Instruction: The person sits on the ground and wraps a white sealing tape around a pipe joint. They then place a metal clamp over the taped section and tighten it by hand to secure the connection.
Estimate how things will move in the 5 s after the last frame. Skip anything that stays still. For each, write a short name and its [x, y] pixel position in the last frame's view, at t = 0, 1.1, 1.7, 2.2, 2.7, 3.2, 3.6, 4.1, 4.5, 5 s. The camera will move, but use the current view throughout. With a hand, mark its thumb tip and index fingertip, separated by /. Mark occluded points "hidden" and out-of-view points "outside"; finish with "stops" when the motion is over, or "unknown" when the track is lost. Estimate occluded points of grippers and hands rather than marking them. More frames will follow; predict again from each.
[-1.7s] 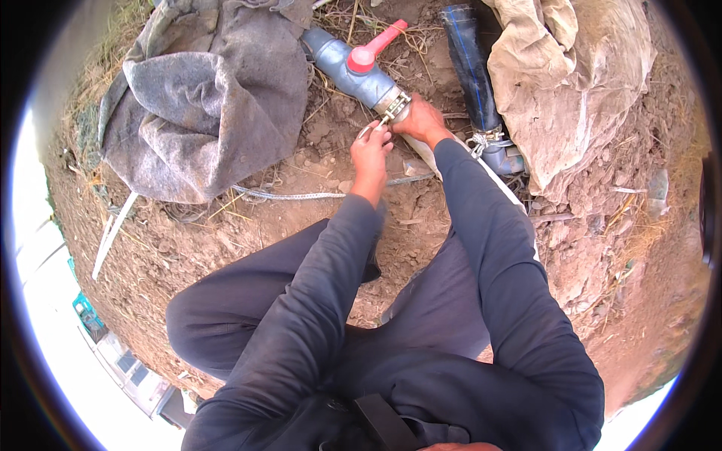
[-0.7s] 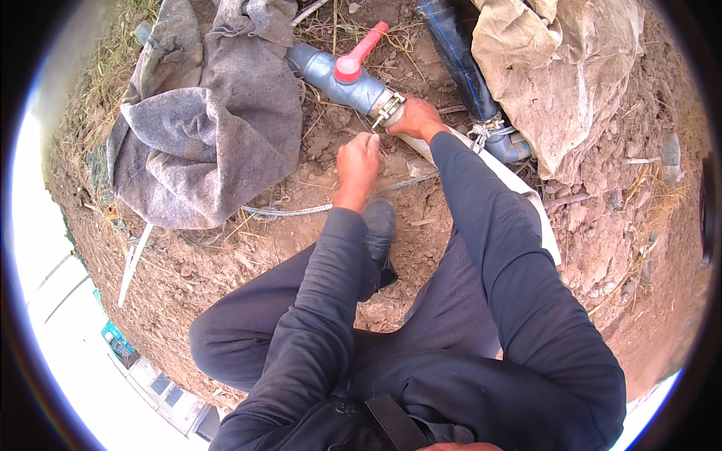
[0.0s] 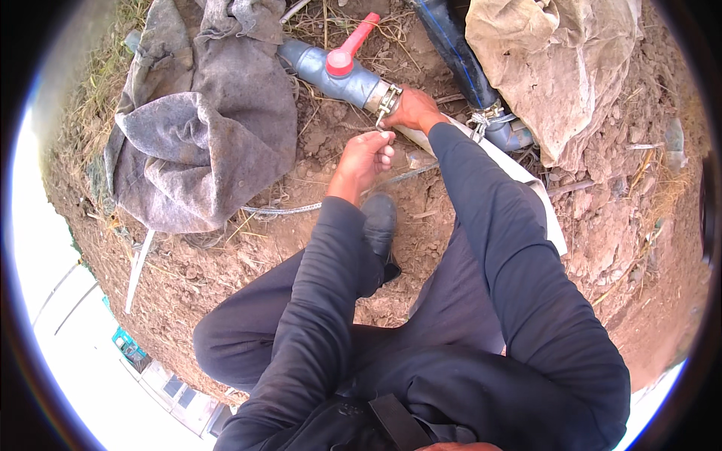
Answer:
small metal wrench: [381, 129] [376, 118] [367, 121] [372, 118] [367, 120] [374, 118] [371, 112] [368, 106] [390, 111] [376, 131]
left hand: [386, 134]/[391, 136] [377, 121]/[363, 127] [365, 129]/[362, 123] [373, 119]/[362, 125] [359, 122]/[352, 120] [373, 115]/[372, 131] [390, 87]/[397, 101] [367, 105]/[373, 111] [397, 120]/[399, 130] [366, 116]/[371, 123]
right hand: [385, 127]/[399, 97] [384, 125]/[396, 97] [387, 125]/[399, 94] [388, 125]/[399, 94] [388, 125]/[398, 94] [387, 124]/[399, 92] [384, 125]/[401, 97] [386, 125]/[400, 95] [385, 120]/[401, 94] [384, 125]/[400, 78]

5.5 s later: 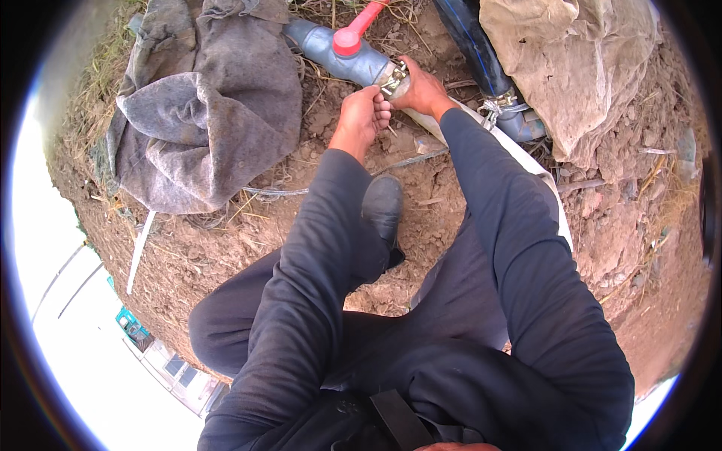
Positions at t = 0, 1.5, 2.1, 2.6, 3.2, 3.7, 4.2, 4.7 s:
small metal wrench: [385, 113] hidden [393, 100] [404, 90] [391, 98] stops
white lay-flat hose: [519, 156] [517, 152] [520, 154] [442, 134] [438, 129] [443, 136] stops
left hand: [376, 86]/[379, 96] [413, 78]/[414, 90] [397, 103]/[394, 110] [409, 94]/[407, 107] [392, 102]/[390, 112] [410, 68]/[408, 83] [394, 70]/[387, 77] [399, 96]/[399, 106]
right hand: [393, 107]/[402, 57] [397, 100]/[404, 59] [394, 100]/[402, 59] [396, 96]/[403, 59] [394, 104]/[405, 59] [394, 90]/[398, 54] [399, 102]/[408, 60] [399, 99]/[409, 58]

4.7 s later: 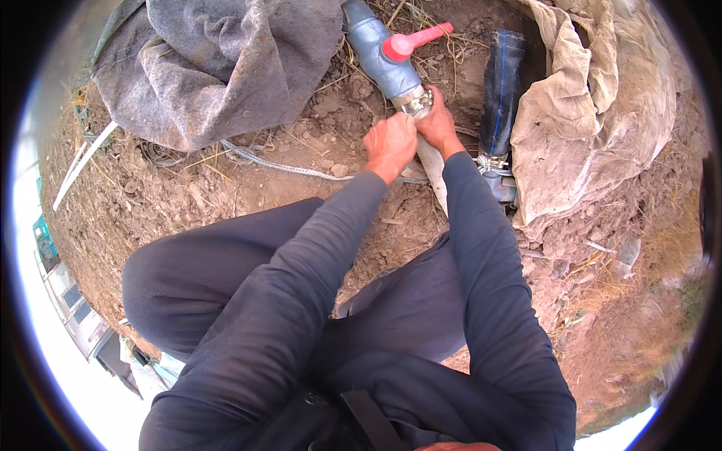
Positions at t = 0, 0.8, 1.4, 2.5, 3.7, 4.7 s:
small metal wrench: [405, 110] [415, 112] [391, 96] hidden hidden hidden
white lay-flat hose: [433, 167] [432, 167] [477, 208] [487, 227] [487, 227] [459, 199]
left hand: [413, 117]/[405, 125] [413, 122]/[402, 129] [391, 92]/[368, 90] [402, 84]/[396, 79] [446, 110]/[436, 101] [416, 107]/[415, 112]
right hand: [404, 118]/[429, 86] [403, 116]/[430, 85] [428, 115]/[452, 105] [454, 156]/[456, 147] [501, 144]/[510, 135] [485, 292]/[519, 273]

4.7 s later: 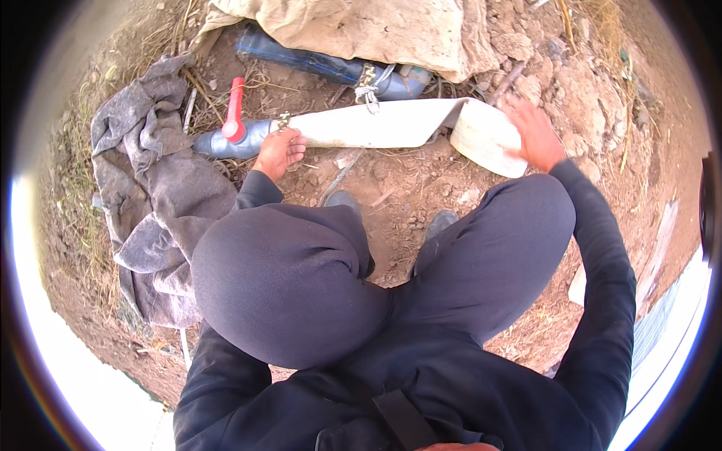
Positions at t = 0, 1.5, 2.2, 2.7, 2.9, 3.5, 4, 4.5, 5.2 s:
white lay-flat hose: [412, 122] [430, 125] [404, 119] stops
left hand: [295, 130]/[300, 132] [295, 130]/[301, 135] [268, 137]/[276, 144] [279, 127]/[288, 133] [284, 122]/[287, 131] [289, 131]/[283, 130] [282, 124]/[294, 131] [302, 126]/[302, 127] [271, 138]/[270, 136]
right hand: [507, 150]/[502, 103] [544, 163]/[538, 124] [490, 92]/[488, 49] [420, 98]/[415, 76] [424, 88]/[420, 72] [437, 77]/[432, 62] [442, 65]/[434, 57] [453, 64]/[445, 55] [458, 69]/[442, 47]

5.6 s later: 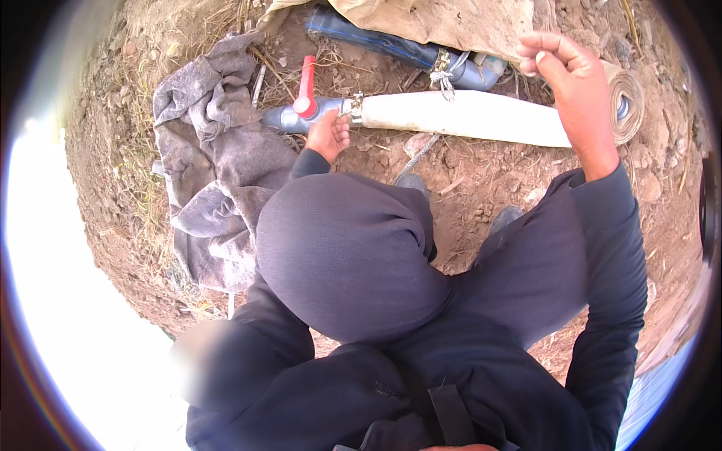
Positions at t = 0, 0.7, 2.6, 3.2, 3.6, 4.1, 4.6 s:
left hand: [336, 109]/[344, 120] [363, 109]/[360, 121] [360, 115]/[387, 113] [357, 104]/[374, 82] [354, 101]/[367, 92] [368, 96]/[378, 92] [375, 107]/[377, 114]
right hand: [539, 60]/[518, 42] [365, 96]/[379, 95] [353, 93]/[385, 100] [366, 109]/[376, 104] [369, 111]/[379, 114] [367, 115]/[369, 121] [364, 125]/[354, 122]

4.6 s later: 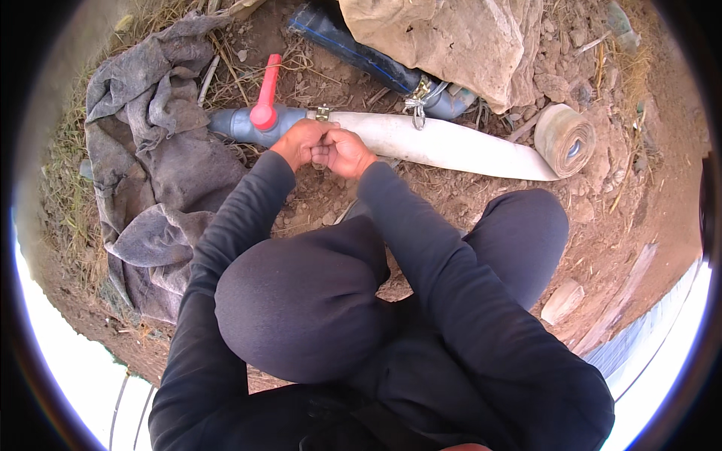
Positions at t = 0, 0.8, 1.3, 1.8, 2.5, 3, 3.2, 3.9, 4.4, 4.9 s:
gray woven strap: [376, 182] [376, 182] hidden hidden hidden [383, 169] [372, 172] [320, 103] [311, 74] [309, 65]
left hand: [336, 122]/[337, 130] [324, 137]/[304, 137] [327, 141]/[313, 144] [309, 140]/[299, 133] [305, 131]/[296, 127] [370, 184]/[360, 181] [367, 178]/[363, 179] [251, 113]/[247, 114] [261, 78]/[263, 78] [273, 47]/[268, 47]
right hand: [322, 140]/[311, 137] [306, 143]/[300, 135] [321, 148]/[314, 158] [307, 149]/[302, 157] [313, 151]/[309, 164] [419, 168]/[416, 171] [392, 167]/[385, 151] [373, 156]/[375, 167] [348, 105]/[344, 116] [345, 85]/[347, 86]

